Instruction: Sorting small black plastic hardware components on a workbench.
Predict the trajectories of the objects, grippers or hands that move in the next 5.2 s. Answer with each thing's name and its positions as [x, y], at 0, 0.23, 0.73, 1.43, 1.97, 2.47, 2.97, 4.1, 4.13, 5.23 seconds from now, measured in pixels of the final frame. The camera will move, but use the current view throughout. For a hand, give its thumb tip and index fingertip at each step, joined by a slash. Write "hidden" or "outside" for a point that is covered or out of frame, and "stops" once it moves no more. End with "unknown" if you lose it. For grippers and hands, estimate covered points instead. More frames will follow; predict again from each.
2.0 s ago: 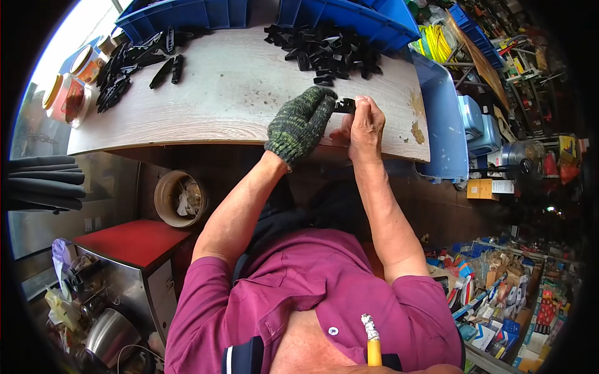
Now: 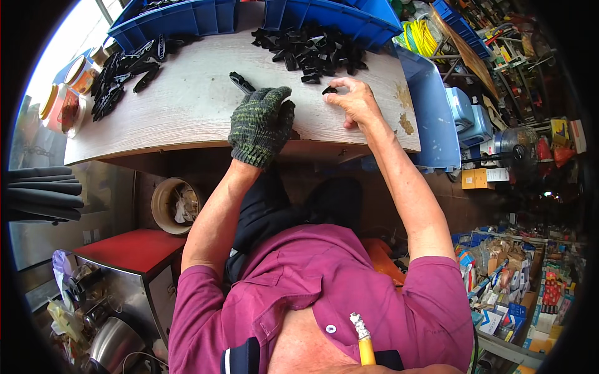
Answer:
long black plastic clip body: [242, 83] [242, 83] [242, 83] [242, 83] [252, 81] [306, 109] [325, 107] [333, 105] [335, 104] hidden
small black plastic cap: [329, 91] [328, 92] [328, 89] [326, 94] [325, 99] [334, 97] [332, 101] [342, 103] [347, 102] hidden
left hand: [288, 104]/[287, 89] [292, 109]/[291, 93] [300, 113]/[295, 95] [313, 108]/[307, 101] [244, 87]/[247, 74] [298, 115]/[297, 101] [316, 103]/[316, 92] [320, 96]/[318, 85] [315, 89]/[313, 79] [347, 107]/[339, 90]
right hand: [325, 98]/[331, 85] [328, 100]/[332, 85] [326, 93]/[331, 88] [315, 94]/[317, 103] [330, 88]/[328, 104] [345, 89]/[336, 107] [343, 94]/[335, 106] [350, 96]/[348, 112] [354, 95]/[350, 111] [345, 87]/[338, 93]

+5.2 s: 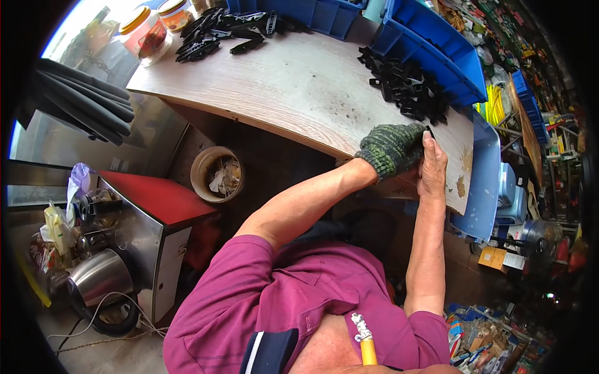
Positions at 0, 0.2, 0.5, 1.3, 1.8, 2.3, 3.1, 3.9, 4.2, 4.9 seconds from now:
long black plastic clip body: [246, 46] [246, 46] hidden hidden [405, 150] [415, 150] hidden [471, 158] hidden hidden
left hand: [422, 153]/[419, 135] [417, 153]/[415, 130] [272, 48]/[260, 36] [329, 103]/[327, 96] [390, 145]/[393, 136] [410, 145]/[410, 136] [420, 151]/[421, 139] [372, 82]/[373, 77] [372, 84]/[364, 80] [405, 132]/[394, 126]
right hand: [426, 135]/[417, 137] [428, 138]/[415, 136] [432, 135]/[416, 146] [434, 140]/[420, 150] [434, 143]/[418, 150] [426, 143]/[416, 151] [430, 145]/[421, 157] [478, 164]/[468, 166] [443, 141]/[434, 144] [410, 126]/[405, 130]

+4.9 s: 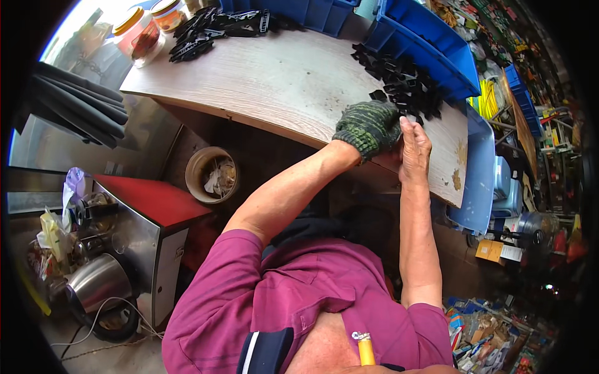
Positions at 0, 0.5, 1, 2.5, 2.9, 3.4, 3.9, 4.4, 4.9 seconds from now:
small black plastic cap: hidden [390, 111] [386, 104] [381, 117] [385, 119] [387, 119] [387, 118] [384, 120] [396, 128]
long black plastic clip body: hidden hidden hidden [270, 59] [283, 61] [334, 92] [378, 125] [378, 125] [386, 128]
left hand: [399, 126]/[388, 120] [361, 106]/[365, 95] [361, 110]/[362, 98] [263, 62]/[263, 52] [283, 62]/[274, 62] [325, 98]/[330, 87] [368, 122]/[367, 112] [372, 115]/[373, 117] [364, 112]/[363, 93]
right hand: [404, 120]/[399, 124] [401, 118]/[399, 123] [383, 107]/[391, 111] [391, 112]/[383, 125] [396, 114]/[386, 125] [398, 114]/[387, 128] [398, 115]/[388, 125] [395, 118]/[388, 129] [408, 124]/[401, 138]

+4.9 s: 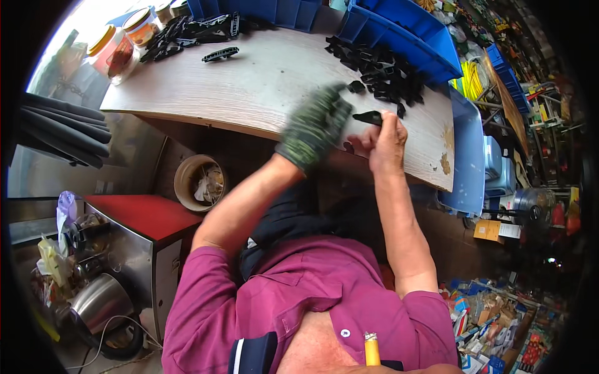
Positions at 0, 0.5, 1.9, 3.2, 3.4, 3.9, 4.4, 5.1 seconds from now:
small black plastic cap: [401, 110] [401, 110] hidden [389, 120] [389, 121] [392, 125] [394, 126] hidden
long black plastic clip body: [220, 54] [254, 54] [263, 66] [383, 124] [383, 126] [385, 128] [392, 130] [455, 127]
left hand: [341, 104]/[338, 85] [250, 59]/[250, 51] [373, 128]/[370, 116] [372, 119]/[373, 114] [373, 120]/[374, 115] [373, 123]/[373, 110] [382, 136]/[385, 113] [349, 86]/[351, 81]
right hand: [388, 111]/[382, 127] [445, 122]/[441, 130] [383, 107]/[380, 122] [403, 115]/[391, 123] [401, 116]/[391, 126] [404, 120]/[396, 130] [403, 121]/[398, 135] [453, 127]/[443, 130]

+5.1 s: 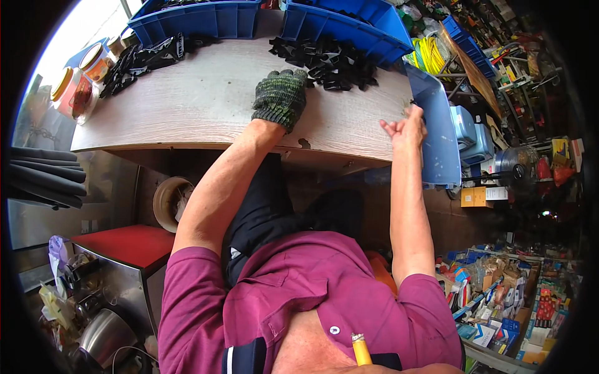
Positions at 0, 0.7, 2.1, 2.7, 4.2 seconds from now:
small black plastic cap: [309, 83] [328, 96] [340, 100] [335, 104] [342, 105]
long black plastic clip body: hidden hidden [196, 72] [327, 111] [332, 103]
left hand: [299, 85]/[301, 79] [316, 101]/[323, 91] [189, 78]/[187, 75] [315, 111]/[314, 103] [321, 107]/[326, 103]
right hand: [413, 104]/[404, 110] [333, 87]/[325, 99] [351, 95]/[339, 110] [345, 99]/[338, 111] [330, 109]/[333, 100]

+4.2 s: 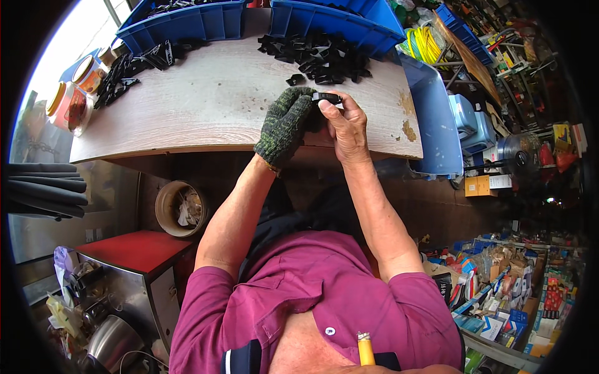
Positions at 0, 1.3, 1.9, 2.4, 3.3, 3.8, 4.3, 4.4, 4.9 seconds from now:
small black plastic cap: [296, 79] [309, 95] [319, 98] [319, 95] [326, 94] [330, 92] [324, 95] [322, 96] [342, 96]
long black plastic clip body: hidden hidden hidden [229, 58] [234, 54] [307, 99] [320, 103] [318, 104] [333, 99]
left hand: [313, 101]/[319, 98] [307, 92]/[294, 66] [234, 51]/[229, 34] [223, 60]/[223, 49] [226, 58]/[227, 51] [294, 98]/[296, 92] [308, 98]/[310, 94] [311, 95]/[312, 88] [318, 99]/[316, 84]
right hand: [322, 103]/[325, 93] [316, 96]/[316, 96] [326, 90]/[324, 103] [330, 87]/[328, 104] [337, 86]/[333, 107] [345, 88]/[334, 102] [337, 91]/[329, 103] [338, 92]/[332, 104] [358, 90]/[351, 103]

